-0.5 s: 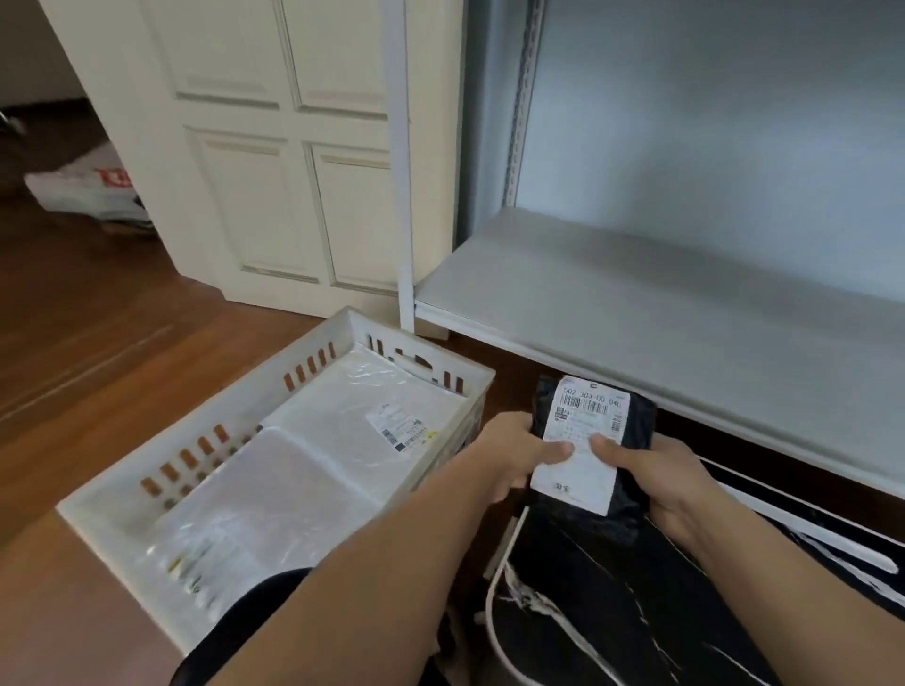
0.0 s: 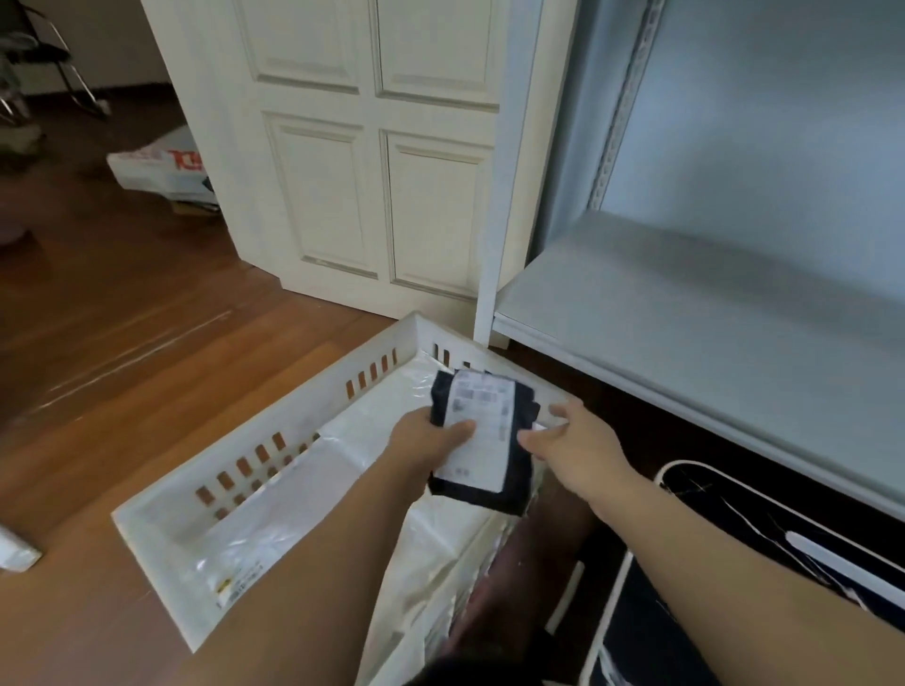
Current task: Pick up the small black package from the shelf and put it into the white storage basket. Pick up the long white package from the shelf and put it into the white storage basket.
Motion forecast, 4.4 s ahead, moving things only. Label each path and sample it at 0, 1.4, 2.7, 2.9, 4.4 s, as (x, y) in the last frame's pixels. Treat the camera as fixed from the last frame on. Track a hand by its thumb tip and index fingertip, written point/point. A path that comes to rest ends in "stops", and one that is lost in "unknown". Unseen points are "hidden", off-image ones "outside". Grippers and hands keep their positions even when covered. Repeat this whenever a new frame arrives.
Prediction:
small black package with white label: (481, 438) (458, 508) stops
left hand: (475, 426)/(469, 420) (512, 448)/(502, 409) outside outside (801, 609)/(770, 536)
right hand: (520, 428)/(538, 403) (546, 478)/(558, 452) outside outside outside

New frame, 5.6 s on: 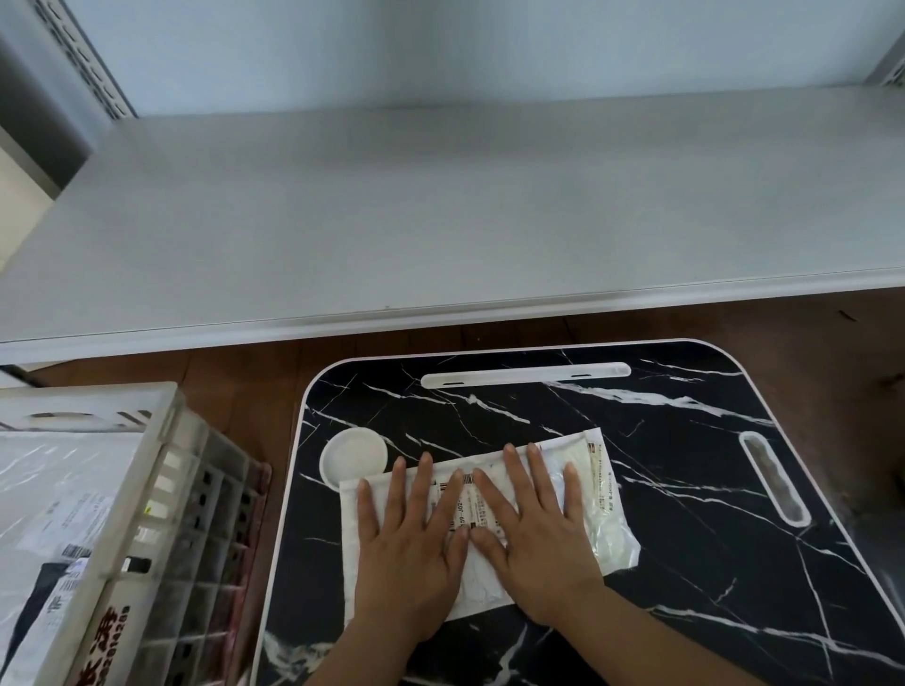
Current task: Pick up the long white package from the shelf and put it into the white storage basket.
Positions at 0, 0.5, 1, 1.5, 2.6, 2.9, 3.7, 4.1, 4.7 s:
long white plastic package: (481, 523) (482, 529) (481, 527) (479, 524) (470, 557) (247, 479) outside outside outside
left hand: (461, 531)/(450, 483) (489, 534)/(457, 469) (497, 552)/(457, 464) (503, 586)/(456, 465) (449, 563)/(416, 539) (233, 469)/(237, 419) outside outside outside
right hand: (474, 523)/(484, 478) (526, 503)/(531, 435) (523, 494)/(526, 447) (502, 537)/(503, 474) (479, 574)/(475, 541) (312, 471)/(321, 447) outside outside outside

